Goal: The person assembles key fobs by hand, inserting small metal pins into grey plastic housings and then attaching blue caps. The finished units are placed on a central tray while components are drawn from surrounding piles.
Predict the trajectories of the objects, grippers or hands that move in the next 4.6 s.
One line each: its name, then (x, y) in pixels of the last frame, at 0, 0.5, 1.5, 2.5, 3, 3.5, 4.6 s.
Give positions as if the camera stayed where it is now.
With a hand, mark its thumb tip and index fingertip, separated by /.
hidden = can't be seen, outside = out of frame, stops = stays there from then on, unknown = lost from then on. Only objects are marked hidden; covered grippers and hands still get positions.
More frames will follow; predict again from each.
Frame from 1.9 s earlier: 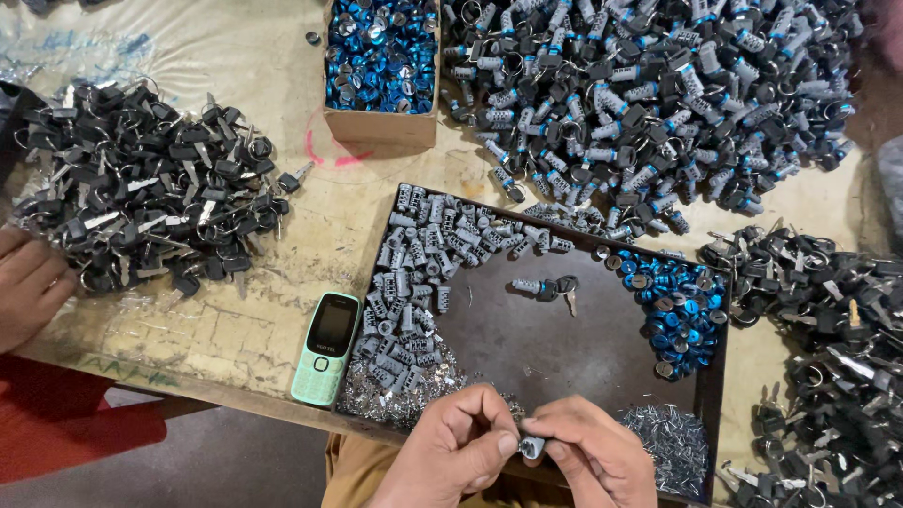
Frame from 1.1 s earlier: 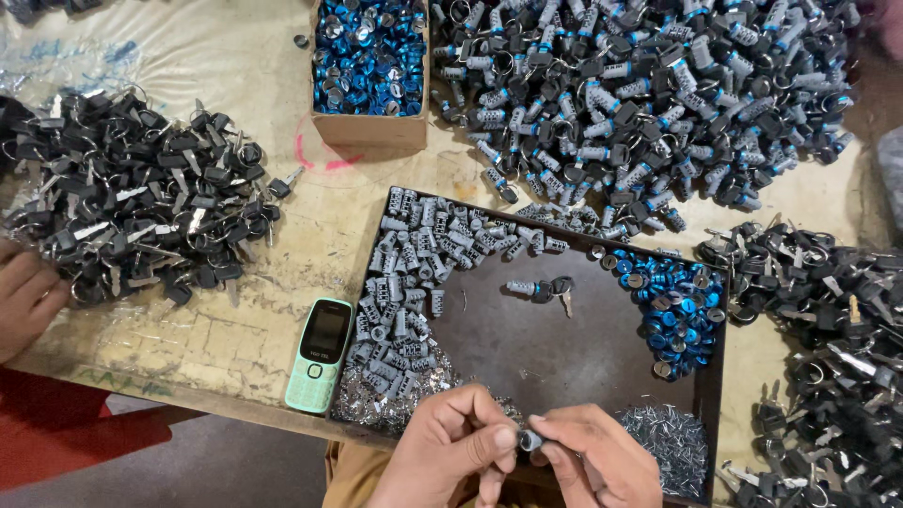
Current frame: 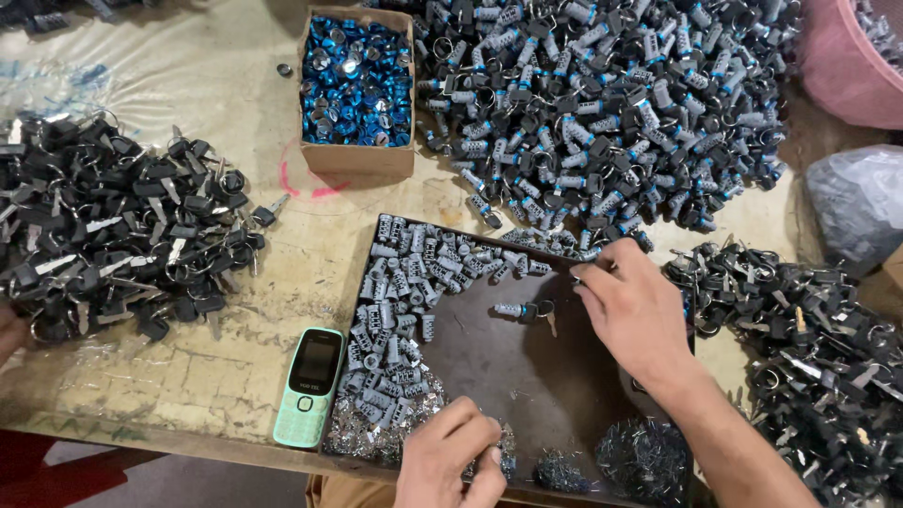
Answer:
grey lock cylinder housing: (514, 457) (515, 459) (503, 458) (482, 434) (496, 464) (501, 453) (514, 491)
blue metal cap: (578, 279) (527, 459) (509, 455) (493, 429) (506, 461) (515, 453) (523, 494)
blue-capped lock cylinder with keys: (526, 312) (526, 312) (526, 312) (547, 363) (524, 482) (535, 453) (547, 470)
left hand: (492, 456)/(492, 441) (532, 483)/(510, 469) (512, 467)/(506, 404) (494, 428)/(493, 423) (485, 456)/(509, 438) (517, 468)/(514, 433) (507, 474)/(522, 485)
right hand: (582, 286)/(578, 270) (540, 468)/(528, 435) (522, 502)/(516, 456) (555, 396)/(562, 362) (534, 475)/(533, 460) (533, 447)/(525, 397) (519, 487)/(525, 474)

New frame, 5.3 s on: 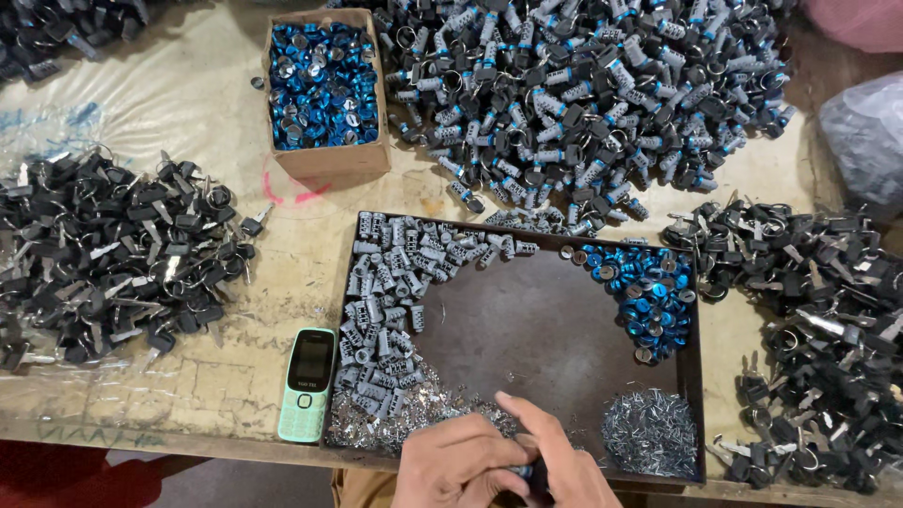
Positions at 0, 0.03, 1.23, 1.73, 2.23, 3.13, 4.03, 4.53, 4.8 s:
left hand: (527, 470)/(519, 449) (528, 470)/(519, 446) (517, 461)/(506, 446) (516, 465)/(507, 460) (515, 452)/(504, 451) (541, 447)/(531, 455) (535, 446)/(528, 447) (529, 451)/(522, 452) (538, 458)/(531, 459)
right hand: (521, 471)/(519, 403) (521, 473)/(519, 400) (525, 459)/(537, 446) (550, 435)/(560, 408) (557, 411)/(561, 407) (566, 454)/(560, 453) (667, 445)/(669, 430) (679, 447)/(682, 434) (680, 441)/(676, 445)

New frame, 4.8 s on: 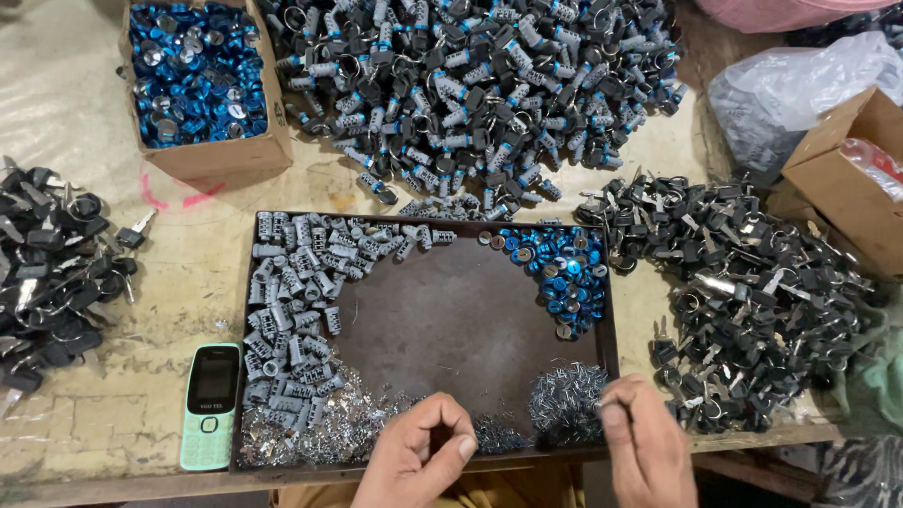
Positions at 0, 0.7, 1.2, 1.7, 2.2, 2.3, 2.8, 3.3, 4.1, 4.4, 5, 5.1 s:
grey lock cylinder housing: hidden hidden hidden hidden (436, 388) (450, 395) (464, 429) (454, 447) hidden hidden (439, 432) (439, 437)
blue metal cap: hidden hidden hidden hidden hidden hidden hidden hidden hidden (504, 234) (463, 426) (461, 431)
left hand: (471, 441)/(464, 443) (482, 429)/(484, 437) (484, 436)/(479, 437) (416, 418)/(410, 422) (420, 424)/(415, 427) (427, 432)/(419, 433) (436, 428)/(429, 434) (448, 447)/(424, 448) (424, 431)/(415, 425) (419, 433)/(416, 420) (446, 452)/(428, 440) (448, 453)/(430, 440)
right hand: (598, 404)/(596, 409) (500, 434)/(508, 433) (501, 438)/(504, 426) (342, 346)/(335, 310) (456, 399)/(431, 371) (460, 406)/(446, 379) (474, 422)/(450, 402) (464, 444)/(449, 419) (473, 358)/(477, 331) (475, 263)/(480, 252) (474, 440)/(464, 412) (471, 444)/(463, 418)

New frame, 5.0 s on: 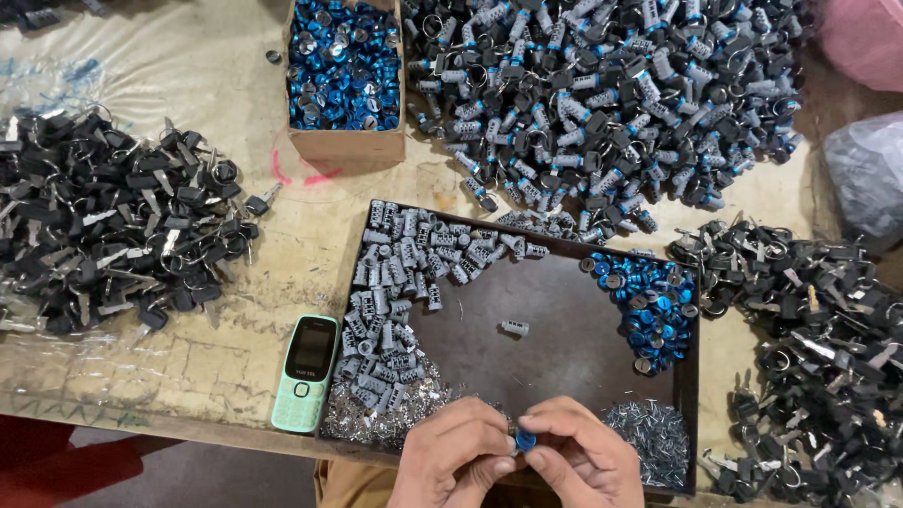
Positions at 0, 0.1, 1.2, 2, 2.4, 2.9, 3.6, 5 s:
grey lock cylinder housing: (512, 442) (512, 446) (507, 435) (503, 426) (501, 439) (515, 446) (516, 289) (516, 289)
blue metal cap: (525, 440) (524, 444) (520, 436) (515, 427) (512, 441) (527, 448) (526, 294) (526, 294)
pair of black-headed keys on ring: hidden hidden (713, 355) (771, 411) (550, 450) (546, 455) (549, 297) (549, 297)
left hand: (517, 463)/(501, 447) (519, 465)/(503, 448) (529, 441)/(518, 422) (513, 432)/(516, 415) (518, 445)/(513, 429) (522, 465)/(520, 429) (421, 403)/(415, 390) (528, 468)/(516, 462)
right hand: (535, 457)/(529, 426) (532, 459)/(529, 432) (710, 365)/(718, 337) (753, 423)/(767, 407) (558, 461)/(569, 448) (554, 466)/(559, 443) (517, 352)/(508, 330) (569, 442)/(573, 438)

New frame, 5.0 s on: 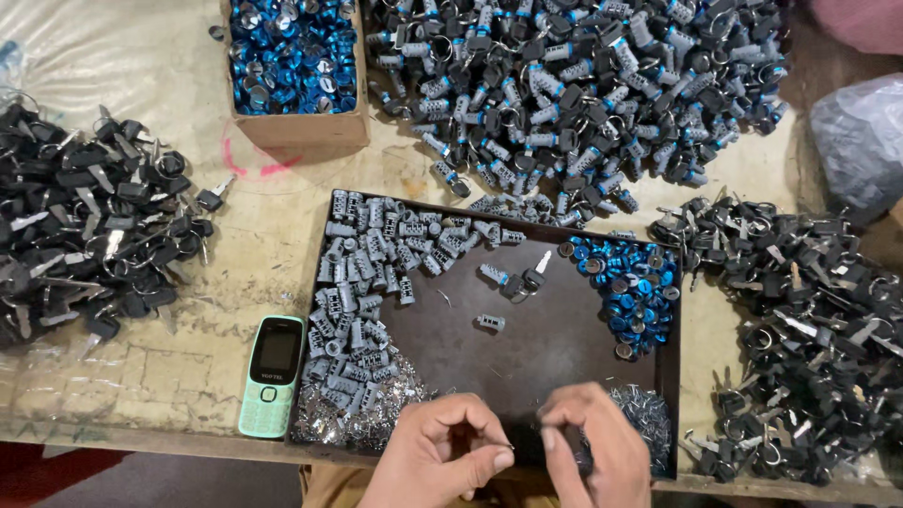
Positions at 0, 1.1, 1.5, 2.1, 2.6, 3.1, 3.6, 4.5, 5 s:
left hand: (509, 454)/(498, 449) (507, 449)/(495, 447) (513, 451)/(501, 453) (520, 464)/(509, 460) (518, 457)/(507, 455) (504, 444)/(499, 443) (513, 461)/(504, 462) (520, 440)/(512, 440) (477, 411)/(470, 414)
right hand: (551, 425)/(555, 422) (531, 447)/(530, 441) (536, 449)/(534, 445) (539, 461)/(542, 455) (534, 459)/(536, 450) (638, 429)/(644, 418) (668, 419)/(660, 432) (530, 449)/(546, 446) (515, 340)/(514, 307)

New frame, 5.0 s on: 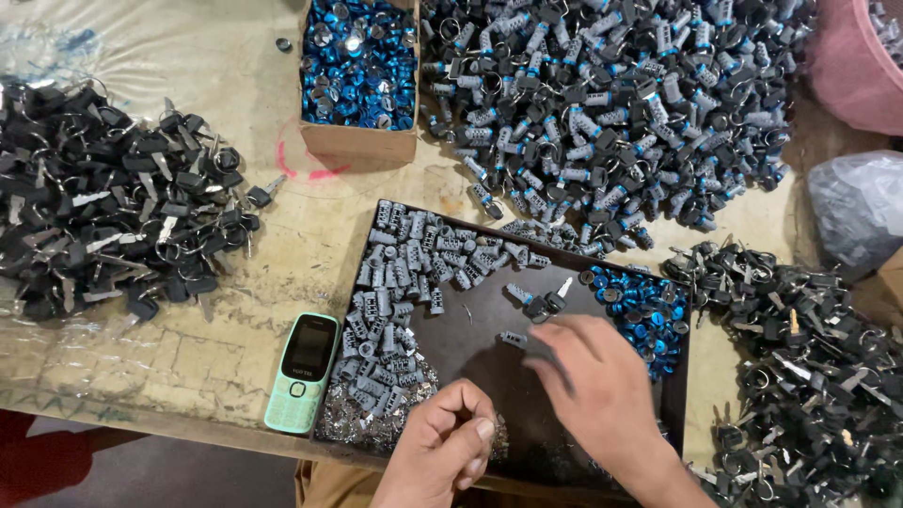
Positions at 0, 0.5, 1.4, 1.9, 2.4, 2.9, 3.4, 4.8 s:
grey lock cylinder housing: (512, 339) (534, 442) (527, 468) (527, 458) (521, 455) (515, 452) (499, 454) (493, 468)
pair of black-headed keys on ring: (549, 302) (549, 302) (549, 302) (549, 302) (549, 302) (549, 302) (549, 302) (524, 478)
blue metal cap: hidden hidden hidden hidden (592, 276) (526, 453) (508, 453) (507, 468)
left hand: (492, 424)/(484, 427) (511, 437)/(506, 441) (515, 471)/(498, 466) (525, 468)/(518, 461) (480, 444)/(482, 429) (523, 477)/(509, 460) (507, 468)/(499, 435) (485, 471)/(504, 447)
right hand: (535, 358)/(539, 327) (543, 447)/(546, 416) (527, 462)/(543, 449) (526, 452)/(546, 456) (593, 298)/(589, 282) (530, 470)/(523, 435) (520, 495)/(515, 454) (535, 478)/(538, 463)

